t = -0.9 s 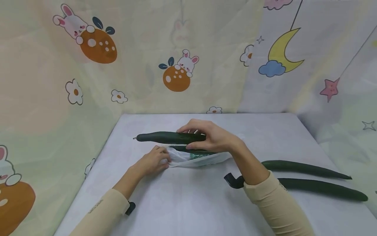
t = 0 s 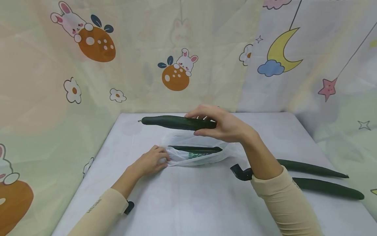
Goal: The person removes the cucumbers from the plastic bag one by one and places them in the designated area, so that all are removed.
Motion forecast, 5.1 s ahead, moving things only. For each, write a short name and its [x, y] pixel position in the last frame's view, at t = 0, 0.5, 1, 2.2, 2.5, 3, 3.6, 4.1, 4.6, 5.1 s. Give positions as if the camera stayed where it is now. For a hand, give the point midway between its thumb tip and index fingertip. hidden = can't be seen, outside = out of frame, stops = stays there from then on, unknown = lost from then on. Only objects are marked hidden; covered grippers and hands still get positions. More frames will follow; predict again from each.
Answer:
cucumber with a stem tip: [184, 123] [209, 121] [229, 126] [255, 135] [261, 139] [271, 145] [283, 152] [282, 154] [286, 157] [286, 157]
right hand: [192, 127] [214, 126] [232, 130] [257, 139] [263, 142] [273, 148] [283, 155] [281, 157] [280, 154] [272, 147]

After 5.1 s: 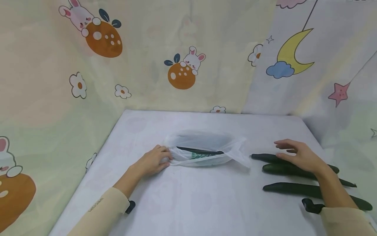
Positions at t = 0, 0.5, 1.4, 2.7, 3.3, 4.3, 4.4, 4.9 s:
left hand: [171, 163] [172, 163] [171, 164] [171, 165] [169, 170] stops
right hand: [278, 151] [263, 144] [240, 143] [206, 151] [197, 156] [198, 155] [198, 156] [197, 161]

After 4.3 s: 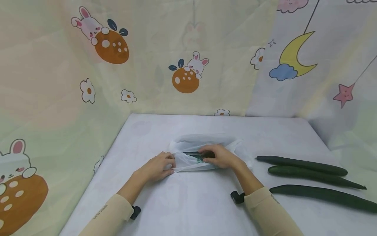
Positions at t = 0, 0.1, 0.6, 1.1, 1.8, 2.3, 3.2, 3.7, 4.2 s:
short cucumber: [206, 156] [206, 157] [207, 159] [207, 158] [211, 157] [214, 154] [197, 144] [195, 136] [206, 125]
right hand: [203, 157] [203, 158] [201, 163] [202, 160] [208, 160] [211, 157] [196, 147] [193, 139] [206, 128]

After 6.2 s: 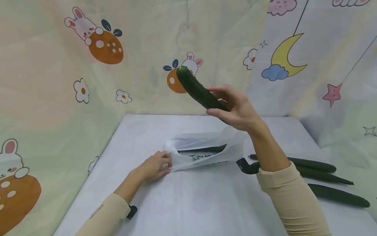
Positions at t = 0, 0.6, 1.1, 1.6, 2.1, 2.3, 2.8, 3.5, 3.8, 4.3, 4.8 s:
short cucumber: [205, 97] [203, 86] [206, 90] [228, 106] [245, 122] [249, 125] [258, 135] [265, 139] [266, 141] [272, 147] [274, 149]
right hand: [209, 102] [208, 91] [212, 94] [231, 109] [246, 124] [250, 129] [258, 135] [265, 141] [266, 143] [272, 149] [272, 150]

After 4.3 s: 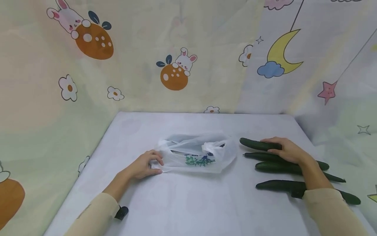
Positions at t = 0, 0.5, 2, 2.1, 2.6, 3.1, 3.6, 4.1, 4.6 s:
left hand: [163, 171] [163, 170] [162, 170] [162, 170] [162, 170] [162, 170] [160, 166] [170, 162] [167, 163]
right hand: [267, 147] [268, 148] [246, 132] [243, 132] [228, 130] [212, 133] [191, 142] [184, 144] [173, 152]

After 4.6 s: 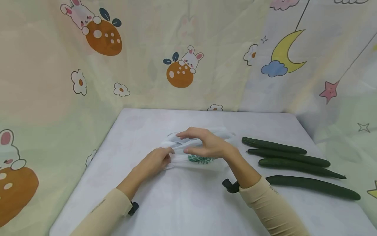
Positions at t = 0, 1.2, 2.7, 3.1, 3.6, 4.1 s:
left hand: [173, 159] [174, 164] [177, 170] stops
right hand: [182, 145] [194, 155] [202, 151] [199, 154] [199, 154] [204, 155]

